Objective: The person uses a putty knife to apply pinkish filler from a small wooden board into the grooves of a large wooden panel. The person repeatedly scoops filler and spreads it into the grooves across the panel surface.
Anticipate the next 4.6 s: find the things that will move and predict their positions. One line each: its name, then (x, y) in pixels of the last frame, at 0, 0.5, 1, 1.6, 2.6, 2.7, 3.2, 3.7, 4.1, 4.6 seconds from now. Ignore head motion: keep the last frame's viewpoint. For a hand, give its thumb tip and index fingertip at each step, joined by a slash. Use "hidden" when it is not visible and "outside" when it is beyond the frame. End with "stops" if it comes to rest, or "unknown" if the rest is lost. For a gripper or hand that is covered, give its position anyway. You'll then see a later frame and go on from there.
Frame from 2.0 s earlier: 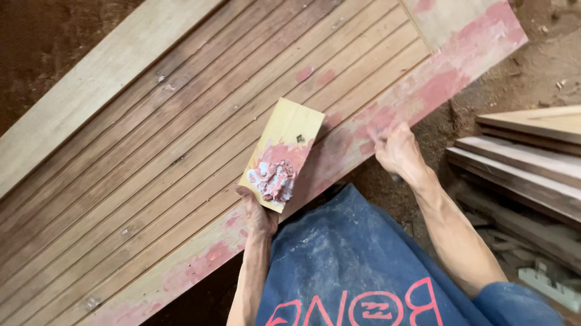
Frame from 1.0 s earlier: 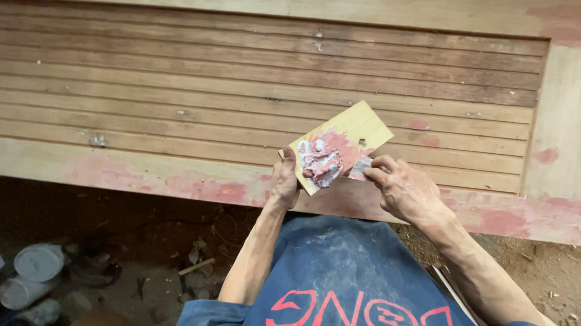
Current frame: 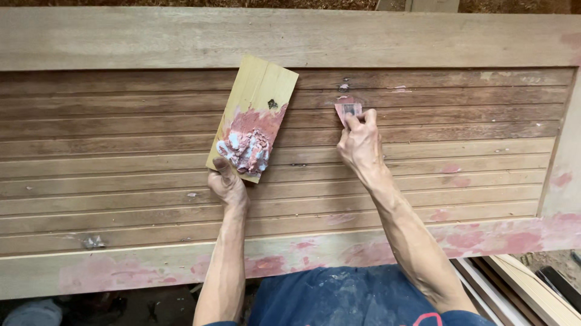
small wooden board with pink filler: (253, 118) (254, 117) (254, 118) (235, 113) stops
putty knife: (350, 117) (347, 110) (355, 119) (323, 107) (352, 97) (351, 92) (343, 93) (348, 88) (376, 85) (363, 104)
left hand: (217, 161)/(226, 148) (220, 159)/(231, 154) (217, 159)/(232, 153) (200, 164)/(214, 146) (208, 165)/(228, 165) (209, 166)/(228, 162) (207, 164)/(225, 153) (209, 166)/(224, 154) (207, 165)/(223, 155) (207, 164)/(226, 159)
right hand: (349, 128)/(347, 116) (345, 125)/(343, 113) (356, 129)/(354, 115) (321, 124)/(320, 110) (347, 111)/(349, 98) (349, 107)/(349, 95) (338, 109)/(340, 96) (357, 111)/(348, 91) (385, 106)/(376, 91) (363, 108)/(365, 97)

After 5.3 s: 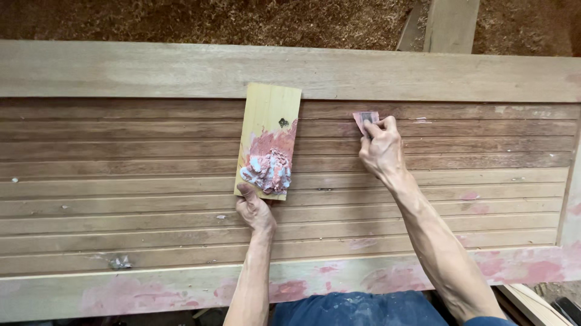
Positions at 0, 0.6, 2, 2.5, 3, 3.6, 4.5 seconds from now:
small wooden board with pink filler: (269, 141) (265, 139) (267, 137) (266, 138) (286, 151) (270, 157) (278, 155)
putty knife: (368, 125) (364, 115) (374, 122) (375, 116) (323, 188) (398, 131) (367, 108)
left hand: (241, 185)/(259, 189) (234, 185)/(255, 183) (238, 183)/(257, 191) (240, 186)/(248, 171) (239, 193)/(257, 169) (227, 203)/(242, 177) (238, 196)/(251, 177)
right hand: (363, 140)/(361, 126) (377, 129)/(364, 118) (372, 138)/(376, 122) (387, 141)/(383, 124) (340, 201)/(327, 193) (410, 138)/(407, 118) (369, 102)/(386, 99)

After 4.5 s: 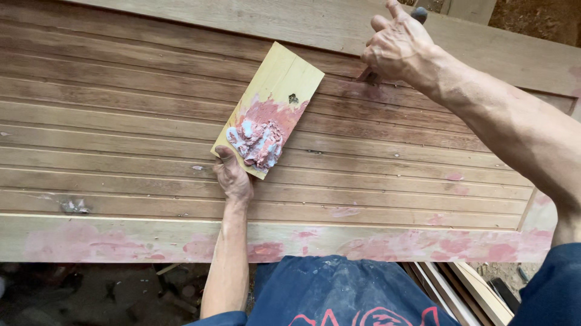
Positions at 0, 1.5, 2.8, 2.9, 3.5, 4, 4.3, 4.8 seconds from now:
putty knife: (372, 71) (371, 74) (384, 88) (381, 87) (366, 76) (425, 85) (422, 96) (385, 92)
right hand: (375, 64)/(394, 63) (377, 68)/(393, 67) (392, 87)/(392, 83) (378, 98)/(389, 89) (383, 102)/(368, 88) (431, 111)/(427, 92) (420, 112)/(423, 97) (385, 86)/(385, 82)

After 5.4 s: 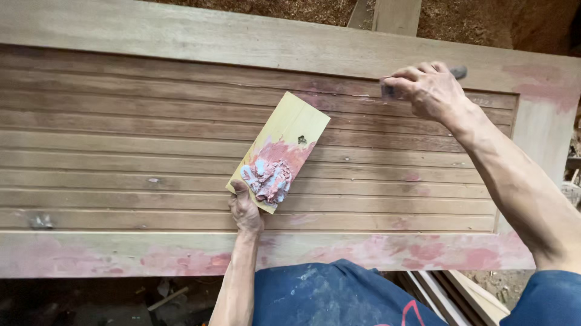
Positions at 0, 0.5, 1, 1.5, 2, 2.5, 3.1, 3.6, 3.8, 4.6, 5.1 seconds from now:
small wooden board with pink filler: (279, 152) (294, 167) (293, 169) (297, 168) (352, 143) (321, 159) (138, 134) (166, 144) (172, 142) (170, 142) (183, 148)
putty knife: (395, 89) (369, 78) (373, 83) (421, 105) (400, 180) (344, 190) (265, 157) (277, 93) (279, 75) (293, 186) (270, 194)
left hand: (235, 183)/(250, 168) (259, 202)/(268, 188) (258, 206)/(265, 186) (259, 201)/(270, 175) (307, 171)/(319, 152) (275, 184)/(292, 167) (74, 172)/(112, 154) (105, 167)/(140, 161) (112, 164)/(147, 162) (102, 174)/(140, 155) (117, 174)/(156, 160)
right hand: (414, 97)/(387, 80) (374, 92)/(356, 87) (383, 92)/(370, 88) (420, 114)/(418, 108) (403, 197)/(405, 179) (354, 204)/(344, 190) (258, 153)/(263, 139) (282, 104)/(275, 78) (291, 84)/(276, 68) (292, 190)/(297, 176) (266, 201)/(272, 186)

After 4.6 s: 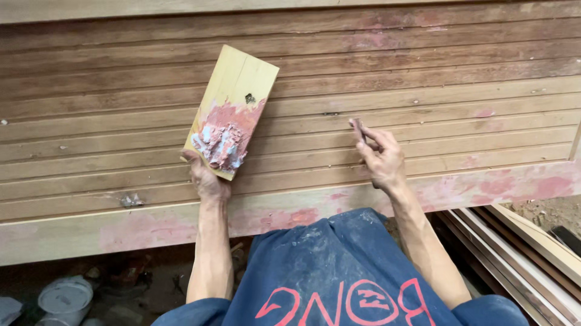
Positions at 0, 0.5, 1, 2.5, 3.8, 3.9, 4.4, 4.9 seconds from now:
small wooden board with pink filler: (231, 110) (246, 115) (301, 133) (306, 122) (253, 130) (247, 129) (240, 127) (243, 123)
putty knife: (361, 139) (344, 150) (317, 170) (416, 117) (336, 131) (334, 129) (334, 129) (335, 134)
left hand: (181, 152)/(203, 128) (193, 151)/(219, 131) (249, 174)/(273, 147) (268, 160)/(275, 144) (212, 178)/(228, 158) (205, 177)/(224, 156) (194, 171)/(215, 155) (196, 165)/(218, 149)
right hand: (362, 144)/(364, 128) (341, 158)/(344, 142) (318, 181)/(321, 170) (408, 122)/(417, 112) (328, 139)/(334, 125) (327, 137)/(335, 123) (327, 137)/(332, 124) (328, 131)/(331, 121)

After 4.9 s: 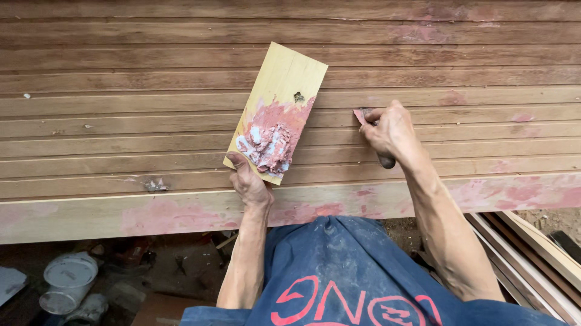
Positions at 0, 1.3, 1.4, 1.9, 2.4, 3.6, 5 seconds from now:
small wooden board with pink filler: (277, 112) (245, 252) (240, 254) (209, 241) (203, 221) (210, 222) (211, 233)
putty knife: (369, 129) (393, 193) (385, 197) (274, 172) (252, 164) (252, 167) (243, 157)
left hand: (230, 154)/(247, 137) (240, 311)/(236, 272) (238, 311)/(234, 272) (201, 296)/(203, 263) (193, 270)/(204, 239) (203, 277)/(214, 236) (205, 288)/(214, 246)
right hand: (362, 125)/(366, 115) (402, 192)/(383, 175) (387, 194)/(371, 179) (287, 171)/(274, 179) (268, 156)/(250, 170) (267, 170)/(254, 172) (262, 155)/(245, 163)

